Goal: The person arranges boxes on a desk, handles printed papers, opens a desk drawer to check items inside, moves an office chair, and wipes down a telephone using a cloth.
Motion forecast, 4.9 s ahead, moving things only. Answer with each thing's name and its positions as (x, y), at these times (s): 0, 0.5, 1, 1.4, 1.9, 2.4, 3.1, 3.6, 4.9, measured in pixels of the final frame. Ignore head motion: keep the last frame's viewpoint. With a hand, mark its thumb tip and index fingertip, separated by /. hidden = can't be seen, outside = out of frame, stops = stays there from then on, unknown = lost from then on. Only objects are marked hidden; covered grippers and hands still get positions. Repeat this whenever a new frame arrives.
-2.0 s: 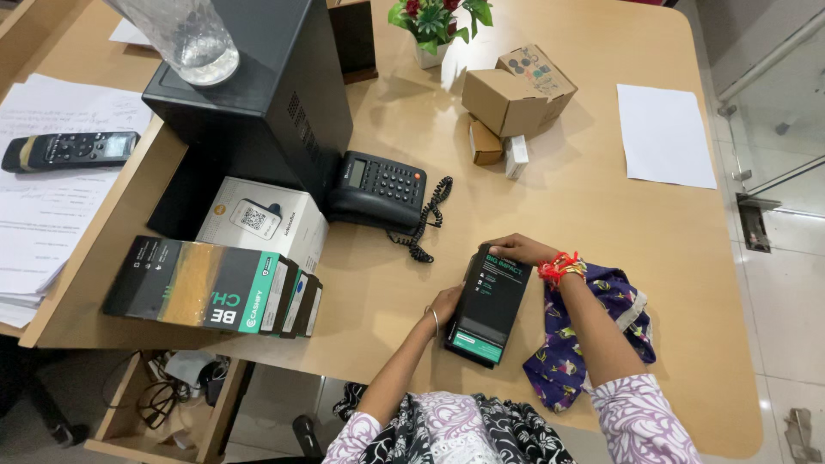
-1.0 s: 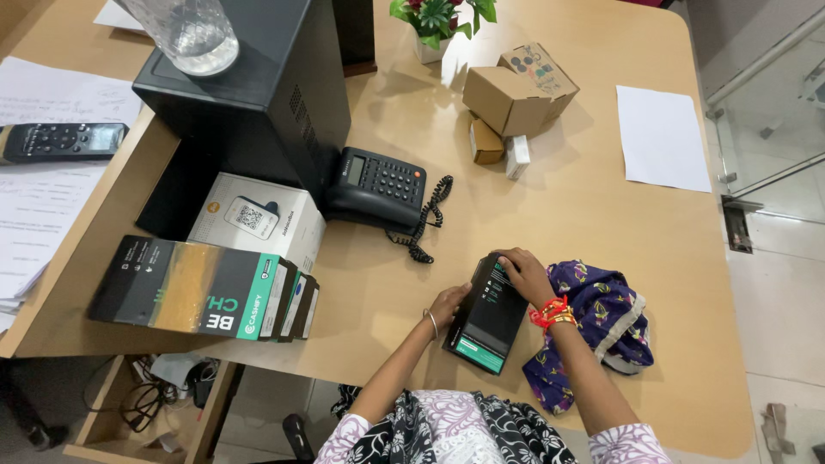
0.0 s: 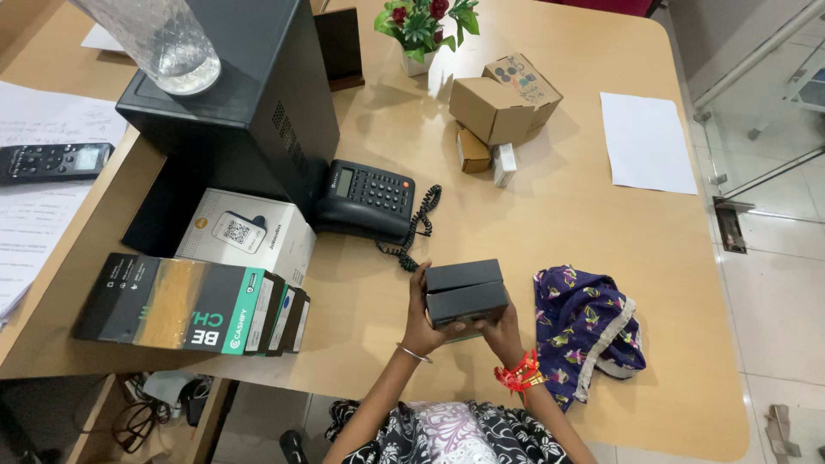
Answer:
pair of black and teal boxes: (465, 294) (461, 309) (459, 309) (454, 311) (417, 326) (401, 338) (264, 234) (161, 266) (170, 282)
left hand: (469, 330)/(429, 264) (464, 338)/(429, 287) (455, 344)/(427, 291) (452, 349)/(427, 319) (428, 349)/(412, 326) (415, 378)/(394, 343) (229, 326)/(136, 348) (205, 319)/(149, 323) (163, 336)/(174, 319)
right hand: (471, 324)/(482, 291) (480, 322)/(486, 271) (476, 325)/(490, 274) (459, 325)/(467, 302) (456, 361)/(456, 320) (459, 361)/(443, 335) (367, 224)/(346, 223) (259, 239)/(261, 252) (276, 241)/(266, 247)

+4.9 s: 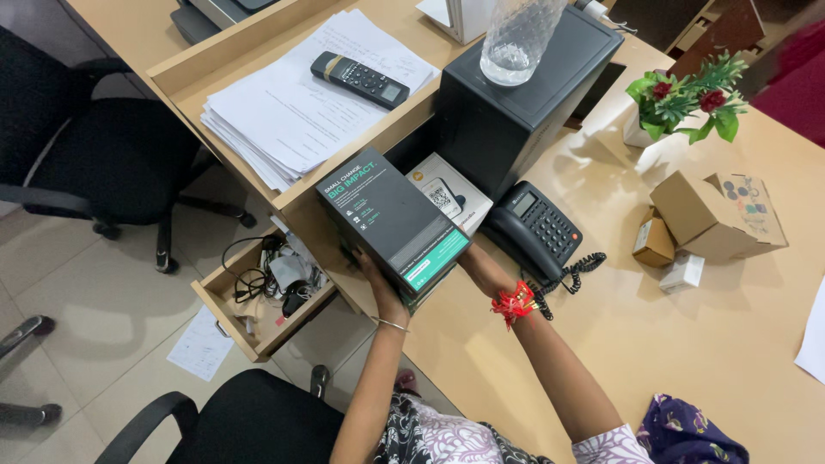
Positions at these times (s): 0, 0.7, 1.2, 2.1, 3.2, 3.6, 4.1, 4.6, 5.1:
purple floral cloth: (686, 434) (686, 434) (686, 434) (674, 460) (664, 388) (665, 387) (663, 427) (680, 440) (672, 411)
plain brown cardboard box with white label: (695, 215) (695, 215) (695, 215) (695, 215) (695, 221) (716, 220) (606, 354) (600, 358) (568, 362)
left hand: (360, 258)/(359, 245) (368, 262)/(366, 244) (472, 364)/(427, 314) (569, 410)/(564, 390) (700, 226)/(674, 235) (702, 224)/(685, 229) (574, 352)/(566, 333) (565, 357)/(562, 353) (572, 356)/(569, 352)
right hand: (469, 232)/(448, 230) (469, 233)/(448, 226) (582, 281)/(540, 271) (611, 434)/(643, 419) (622, 374)/(654, 360) (625, 374)/(656, 361) (672, 418)/(668, 424) (612, 391)/(613, 368) (613, 339)/(639, 319)

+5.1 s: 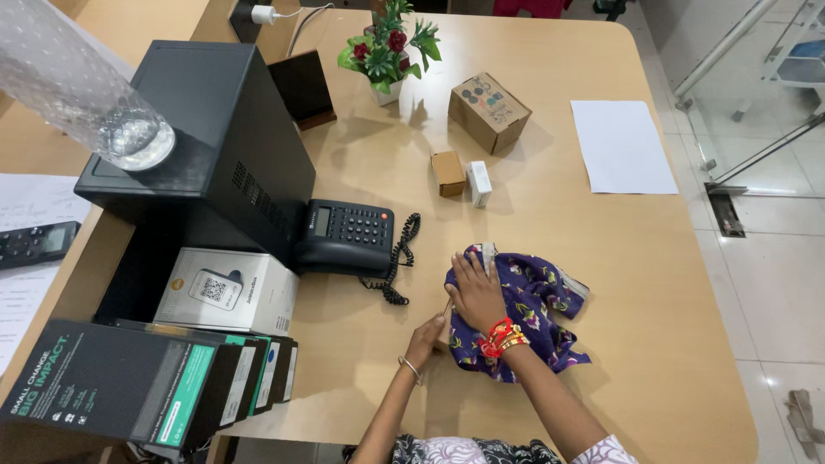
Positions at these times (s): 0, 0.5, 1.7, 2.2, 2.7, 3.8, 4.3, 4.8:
purple floral cloth: (516, 313) (540, 321) (513, 312) (517, 302) (526, 316) (529, 316) (510, 319) (509, 329)
plain brown cardboard box with white label: (446, 322) (478, 317) (459, 318) (471, 317) (454, 318) (476, 327) (440, 323) (458, 334)
left hand: (442, 318)/(445, 312) (452, 325)/(445, 320) (474, 347)/(452, 289) (468, 355)/(437, 296) (468, 322)/(406, 302) (482, 352)/(488, 297) (459, 352)/(417, 300) (468, 370)/(431, 308)
right hand: (447, 288)/(454, 257) (526, 278)/(520, 281) (472, 298)/(469, 272) (495, 301)/(483, 297) (526, 289)/(513, 291) (522, 287)/(513, 292) (466, 305)/(468, 280) (503, 295)/(486, 297)

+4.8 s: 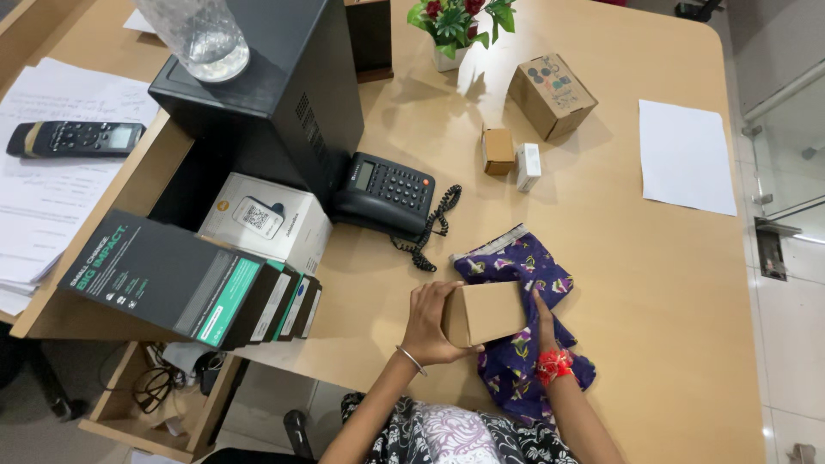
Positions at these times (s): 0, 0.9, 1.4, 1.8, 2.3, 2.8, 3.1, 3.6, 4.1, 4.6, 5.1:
purple floral cloth: (526, 322) (484, 371) (520, 356) (520, 356) (520, 356) (520, 356) (520, 356) (512, 367) (542, 325) (595, 293) (589, 266)
plain brown cardboard box with white label: (483, 313) (528, 292) (448, 325) (426, 325) (314, 205) (234, 195) (239, 201) (233, 206) stops
left hand: (483, 350)/(459, 283) (527, 335)/(478, 291) (443, 341)/(383, 317) (378, 321)/(359, 287) (258, 295)/(212, 267) (255, 294)/(227, 270) (290, 313)/(271, 283) (457, 333)/(454, 311) (514, 341)/(510, 324) (555, 244)/(549, 231) (606, 122)/(591, 85)
right hand: (527, 288)/(509, 287) (525, 342)/(491, 334) (533, 320)/(567, 285) (471, 354)/(450, 306) (349, 252)/(351, 188) (260, 239)/(258, 181) (296, 245)/(292, 193) (507, 343)/(519, 308) (514, 315)/(532, 269) (565, 266)/(570, 242) (570, 263)/(572, 243)

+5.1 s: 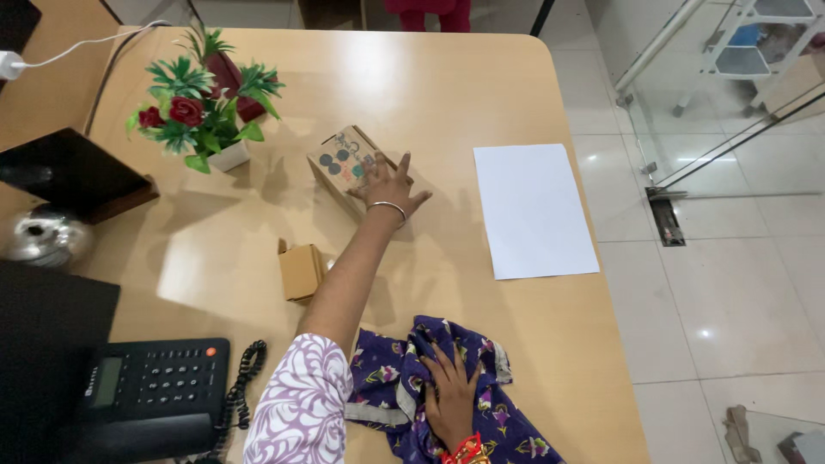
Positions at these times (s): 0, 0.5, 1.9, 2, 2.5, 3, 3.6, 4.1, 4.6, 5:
purple floral cloth: (445, 393) (462, 421) outside outside outside outside outside (427, 463) outside outside
brown cardboard box with printed circles: (355, 170) (407, 230) (401, 462) outside outside (396, 430) (379, 463) (384, 456) (365, 438) outside
left hand: (430, 195)/(404, 153) (439, 282)/(436, 258) outside outside outside outside/(367, 463) outside/(357, 441) outside/(356, 445) outside/(369, 461) outside
right hand: (429, 384)/(426, 357) (430, 387)/(427, 362) outside outside (474, 424)/(475, 413) outside (383, 405)/(397, 384) (431, 428)/(411, 426) outside/(391, 463) outside

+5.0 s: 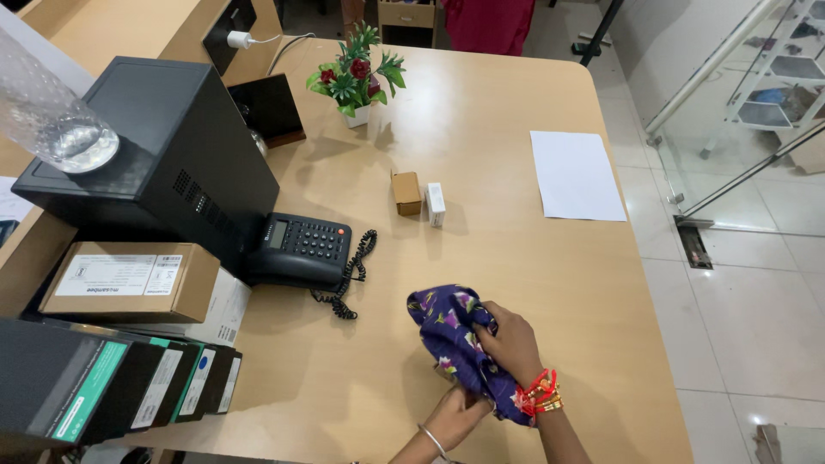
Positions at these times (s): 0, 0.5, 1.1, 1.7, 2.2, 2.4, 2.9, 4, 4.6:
purple floral cloth: (464, 345) (454, 347) (502, 376) (442, 342) (420, 325) (449, 315) (413, 348) stops
brown cardboard box with printed circles: (451, 365) (465, 351) (480, 335) (414, 343) (377, 330) (393, 337) (331, 317) (118, 266) (72, 269)
left hand: (492, 403)/(489, 394) (472, 392)/(445, 338) (481, 379)/(437, 304) (405, 332)/(414, 307) (356, 333)/(390, 309) (346, 336)/(383, 312) (290, 333)/(322, 308) (237, 311)/(228, 295) (261, 326)/(277, 313)
right hand: (477, 327)/(479, 312) (450, 327)/(469, 305) (514, 351)/(515, 337) (428, 352)/(437, 300) (415, 368)/(421, 344) (464, 320)/(461, 310) (386, 334)/(410, 285) (167, 320)/(169, 249) (167, 299)/(120, 251)

